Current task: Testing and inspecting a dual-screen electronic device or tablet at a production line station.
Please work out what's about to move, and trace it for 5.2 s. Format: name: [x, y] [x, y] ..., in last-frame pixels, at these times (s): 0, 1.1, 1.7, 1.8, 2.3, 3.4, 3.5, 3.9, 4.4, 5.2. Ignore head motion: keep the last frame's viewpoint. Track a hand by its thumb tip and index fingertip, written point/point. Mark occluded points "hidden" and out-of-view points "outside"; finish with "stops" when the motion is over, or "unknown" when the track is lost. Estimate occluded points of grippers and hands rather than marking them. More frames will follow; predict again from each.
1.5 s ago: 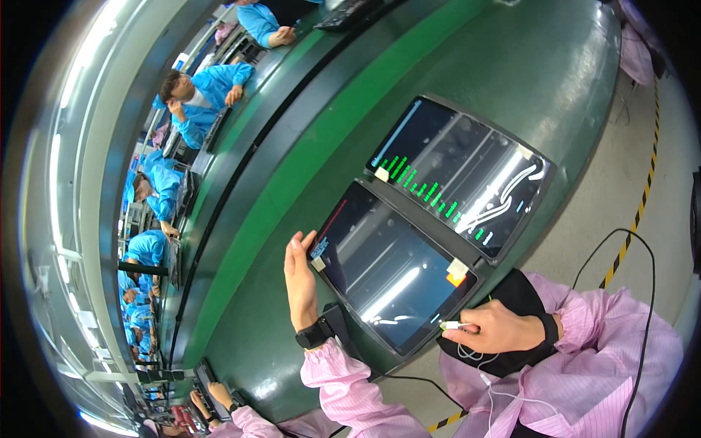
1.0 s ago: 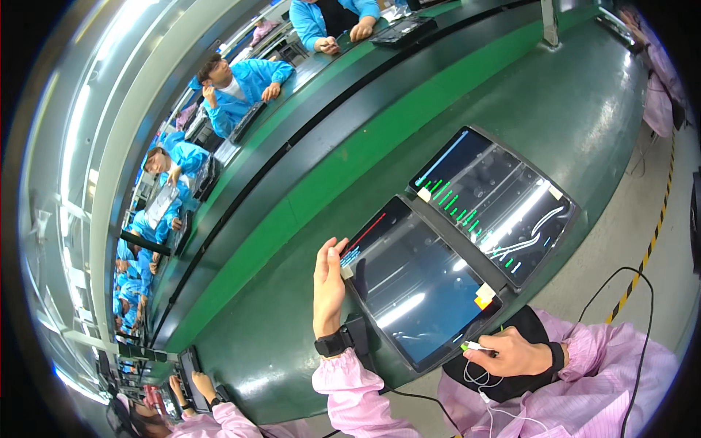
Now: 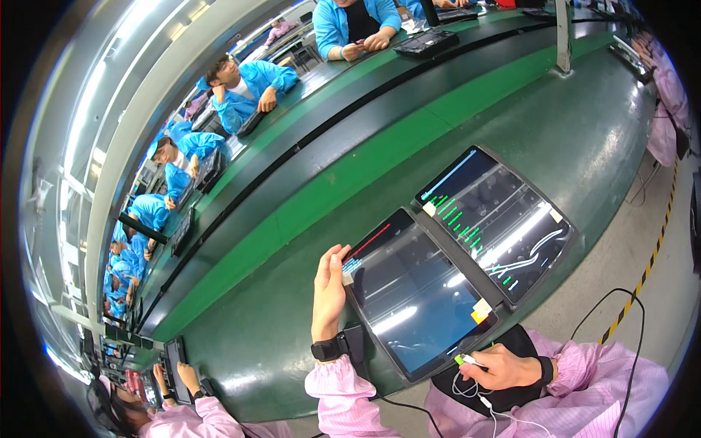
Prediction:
left hand: [332, 257]/[339, 246] [329, 257]/[337, 248] [329, 257]/[336, 247] [329, 256]/[336, 247] [330, 257]/[337, 247] [305, 294]/[291, 275] [318, 331]/[293, 308] [435, 370]/[367, 357] [443, 367]/[372, 355] [437, 364]/[374, 354]

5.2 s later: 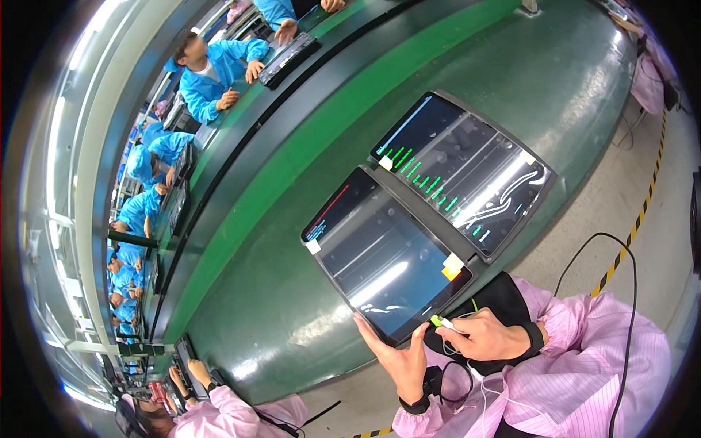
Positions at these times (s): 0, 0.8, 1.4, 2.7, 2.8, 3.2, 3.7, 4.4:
foam tray with two tablets: [427, 216] [423, 218] [196, 336] stops
green cable: [437, 321] [556, 206] [356, 314] [452, 229] [452, 227] [451, 232] [450, 225] [464, 237]
white earphone cable: [453, 342] [540, 245] [451, 320] [472, 252] [474, 253] [474, 261] [475, 259] [481, 260]
left hand: [422, 323]/[357, 318] [408, 323]/[352, 325] [307, 360]/[293, 368] [376, 185]/[398, 185] [376, 185]/[399, 186] [374, 189]/[396, 190] [374, 189]/[397, 193] [377, 186]/[389, 183]
right hand: [443, 335]/[454, 337] [552, 162]/[553, 181] [364, 318]/[370, 323] [400, 185]/[405, 203] [399, 182]/[403, 203] [394, 189]/[405, 209] [397, 193]/[408, 210] [402, 195]/[407, 209]

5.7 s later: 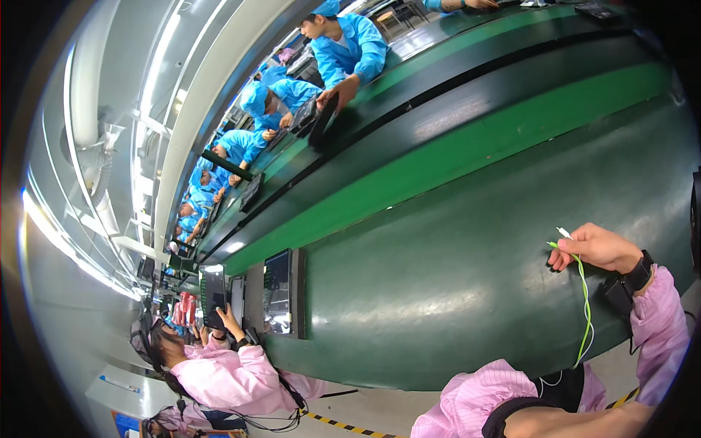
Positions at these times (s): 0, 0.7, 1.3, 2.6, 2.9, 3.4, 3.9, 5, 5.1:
green cable: [586, 301] [585, 302] [585, 306] [560, 299] [557, 296] [562, 306] stops
white earphone cable: [589, 334] [589, 333] [588, 336] [561, 327] [560, 318] [565, 332] stops
left hand: [551, 359]/[593, 392] [577, 322]/[602, 373] [582, 307]/[600, 370] [519, 232]/[523, 245] [522, 241]/[532, 251] [522, 236]/[526, 251] stops
right hand: [560, 242]/[564, 265] [558, 240]/[561, 264] [556, 242]/[555, 265] [539, 231]/[535, 252] [534, 236]/[532, 254] [535, 241]/[534, 260] stops

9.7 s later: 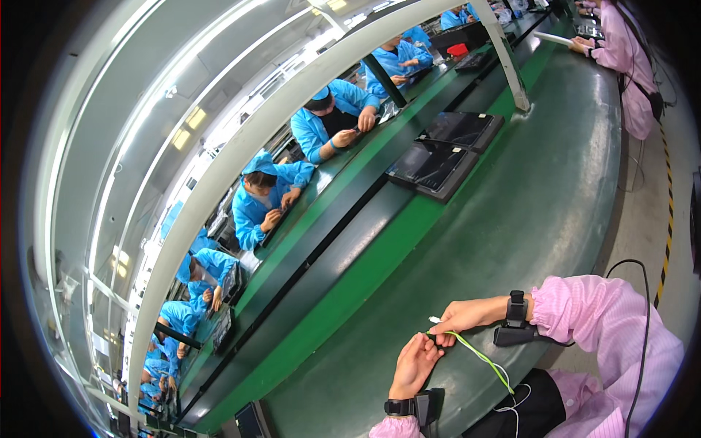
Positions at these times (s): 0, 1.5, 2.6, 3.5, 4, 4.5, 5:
dark foam tray: [448, 150] [435, 167] [433, 221] [451, 352] [461, 361] stops
black tablet: [429, 166] [413, 186] [405, 254] [415, 380] [420, 376] [423, 382] [433, 390]
black tablet: [461, 129] [451, 142] [446, 189] [481, 309] stops
green cable: [483, 358] hidden hidden [505, 411] [485, 420] [479, 412] outside
white earphone cable: [502, 370] hidden [538, 381] [533, 422] [522, 435] [521, 437] [519, 412]
left hand: [417, 334]/[428, 339] [406, 216]/[404, 226] [412, 309]/[389, 305] outside/[393, 435] [349, 381]/[333, 369] [364, 329]/[359, 341] [373, 348]/[364, 349]
right hand: [431, 332]/[440, 343] [427, 338]/[441, 350] [462, 375]/[485, 372] [511, 414]/[519, 411] [488, 429]/[493, 425] [485, 420]/[488, 417] outside

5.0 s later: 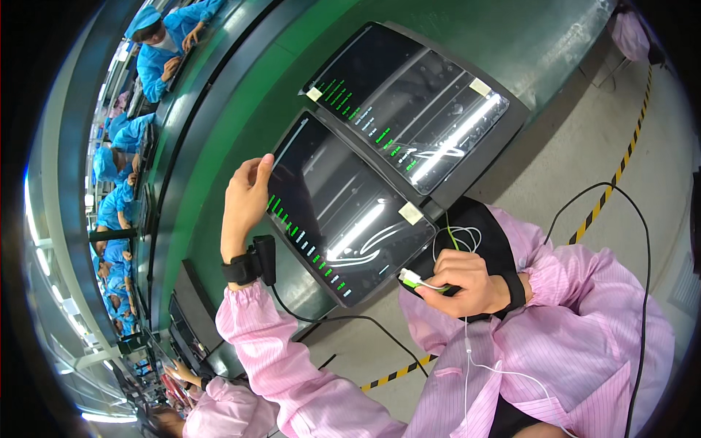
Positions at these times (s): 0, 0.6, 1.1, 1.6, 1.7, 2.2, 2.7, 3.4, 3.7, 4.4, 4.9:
black tablet: [406, 107] [406, 107] [406, 107] [406, 107] [406, 107] [406, 107] [406, 107] [407, 107] [410, 114] [421, 114] [423, 113]
green cable: [414, 284] [408, 283] [405, 286] [402, 287] [403, 286] [405, 276] [433, 280] stops
white earphone cable: [460, 252] [458, 249] [458, 247] [458, 246] [458, 245] [458, 241] [458, 261] [491, 236] [492, 228] [491, 219] [490, 219]
left hand: [269, 157]/[264, 163] [269, 167]/[262, 169] [271, 169]/[263, 171] [279, 171]/[255, 165] [282, 172]/[253, 163] [288, 178]/[251, 162] [307, 215]/[257, 168] [337, 78]/[292, 68] [346, 57]/[315, 68] [357, 71]/[319, 68] [363, 74]/[320, 68]
right hand: [420, 289]/[430, 287] [414, 289]/[421, 287] [410, 290]/[421, 291] [404, 291]/[416, 291] [404, 290]/[416, 290] [406, 283]/[419, 283] [454, 240]/[456, 237] [514, 157]/[509, 152] [503, 157]/[499, 154] [498, 185]/[500, 183] [488, 187]/[490, 185]

